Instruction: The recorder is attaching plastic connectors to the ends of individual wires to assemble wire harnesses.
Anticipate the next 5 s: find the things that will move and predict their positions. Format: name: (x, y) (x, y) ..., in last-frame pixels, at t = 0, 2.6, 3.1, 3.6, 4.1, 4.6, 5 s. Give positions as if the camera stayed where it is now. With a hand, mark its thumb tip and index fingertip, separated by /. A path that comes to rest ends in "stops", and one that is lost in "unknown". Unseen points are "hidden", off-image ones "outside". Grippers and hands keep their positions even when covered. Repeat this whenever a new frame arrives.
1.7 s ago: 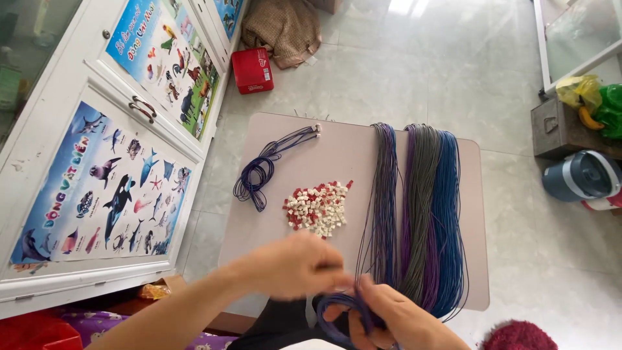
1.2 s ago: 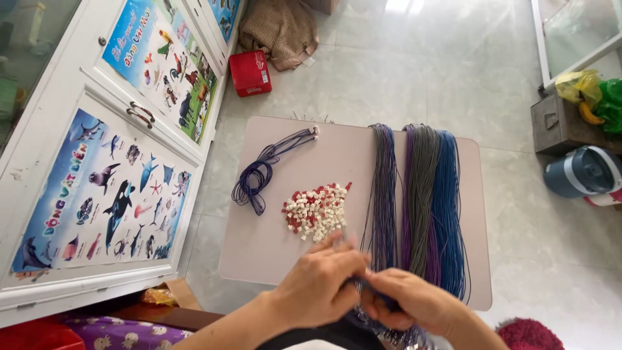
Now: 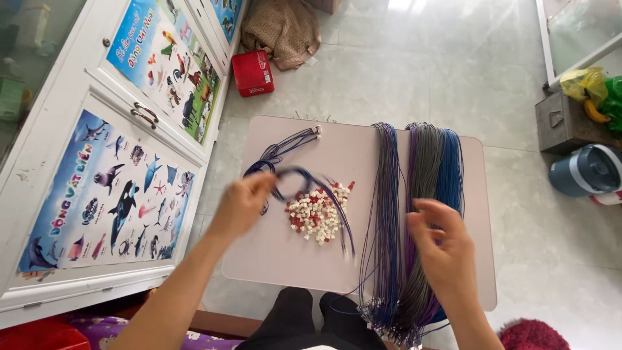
blue-purple wire harness with white connectors: (294, 183) (266, 169) stops
blue-purple wire harness with white connectors: hidden (484, 240) (320, 262) (254, 267) (301, 274) (320, 243) (334, 245)
small white plastic connector: hidden hidden hidden hidden (306, 229) (328, 240) (357, 254)
left hand: (275, 184)/(278, 183) (418, 202)/(418, 197) (79, 129)/(96, 109) (47, 235)/(53, 226) (266, 245)/(270, 248) (320, 245)/(326, 236) (338, 251)/(338, 244)

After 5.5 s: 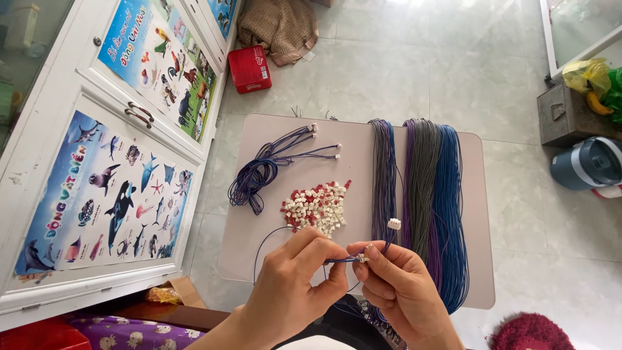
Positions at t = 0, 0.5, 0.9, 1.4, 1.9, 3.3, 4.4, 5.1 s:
blue-purple wire harness with white connectors: (340, 261) (344, 263) (342, 260) (358, 255) (359, 254) (356, 248) (354, 259) (340, 288)
small white plastic connector: (362, 258) (362, 259) (360, 257) (379, 253) (380, 253) hidden (367, 255) (365, 297)
left hand: (342, 265)/(337, 258) (342, 265)/(338, 259) (348, 264)/(342, 258) (345, 264)/(346, 256) (344, 268)/(347, 256) (345, 245)/(348, 231) (352, 264)/(345, 260) (315, 235)/(312, 235)
right hand: (376, 248)/(353, 249) (379, 247)/(356, 249) (374, 249)/(352, 250) (392, 247)/(373, 241) (398, 248)/(377, 242) (377, 252)/(366, 241) (385, 244)/(372, 243) (383, 341)/(384, 345)

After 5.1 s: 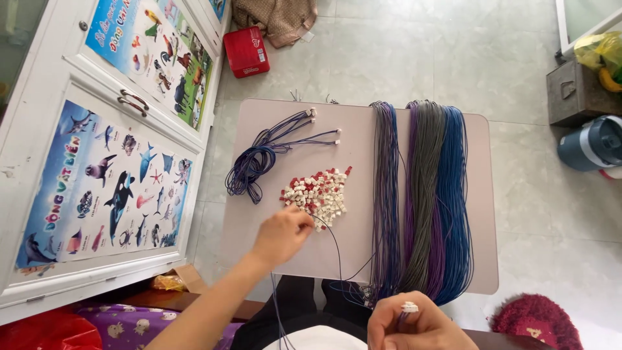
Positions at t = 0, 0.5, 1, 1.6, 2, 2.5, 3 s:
blue-purple wire harness with white connectors: (338, 282) (336, 292) (337, 267) (340, 263) (342, 264) (348, 266) (349, 267)
small white plastic connector: (363, 292) (363, 320) (362, 295) (360, 263) (359, 241) (360, 237) (365, 224)
left hand: (312, 227)/(310, 226) (320, 230)/(318, 228) (330, 256)/(330, 248) (352, 239)/(351, 225) (347, 240)/(357, 229) (347, 244)/(355, 228) (354, 242)/(363, 223)
right hand: (381, 336)/(382, 340) (372, 306)/(366, 310) (347, 248)/(339, 252) (374, 232)/(365, 234) (373, 238)/(364, 230) (374, 238)/(361, 235) (377, 233)/(365, 236)

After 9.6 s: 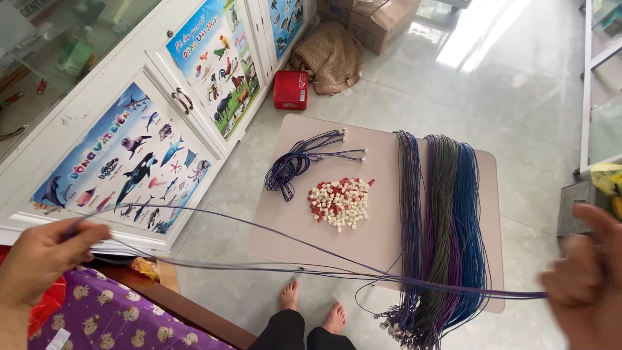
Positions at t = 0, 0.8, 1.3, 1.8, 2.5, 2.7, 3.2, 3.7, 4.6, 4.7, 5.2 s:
blue-purple wire harness with white connectors: (316, 269) (380, 225) (354, 232) (358, 229) (351, 277) (356, 271) (344, 294) (358, 278) (353, 259) (355, 262) (352, 285)
left hand: (105, 226)/(109, 235) (383, 256)/(361, 252) (373, 234)/(353, 230) (372, 242)/(344, 231) (347, 279)/(334, 275) (341, 268)/(328, 257) (354, 298)/(338, 279) (347, 244)/(348, 242) (356, 271)/(358, 251) (362, 281)/(359, 269) (336, 292)/(337, 286)
right hand: (601, 231)/(551, 214) (442, 140)/(397, 111) (349, 255)/(333, 210) (328, 239)/(329, 262) (442, 301)/(412, 286) (385, 299)/(374, 302) (360, 286)/(345, 295) (374, 277)/(360, 292) (368, 266)/(353, 273) (376, 269)/(362, 278) (372, 279)/(364, 284)

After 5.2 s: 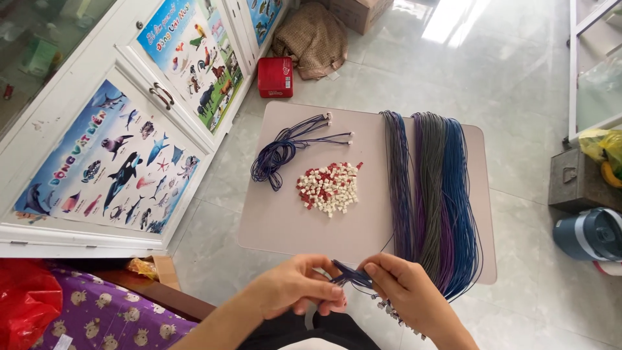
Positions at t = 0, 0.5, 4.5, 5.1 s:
blue-purple wire harness with white connectors: (350, 276) (336, 292) (291, 140) (291, 140)
loose set of blue, purple and gray wires: hidden hidden (290, 249) (325, 240)
left hand: (335, 286)/(335, 279) (310, 266)/(315, 248) (13, 209)/(22, 215) (317, 226)/(317, 227)
right hand: (369, 267)/(362, 273) (361, 274)/(349, 282) (507, 277)/(506, 272) (339, 218)/(347, 215)

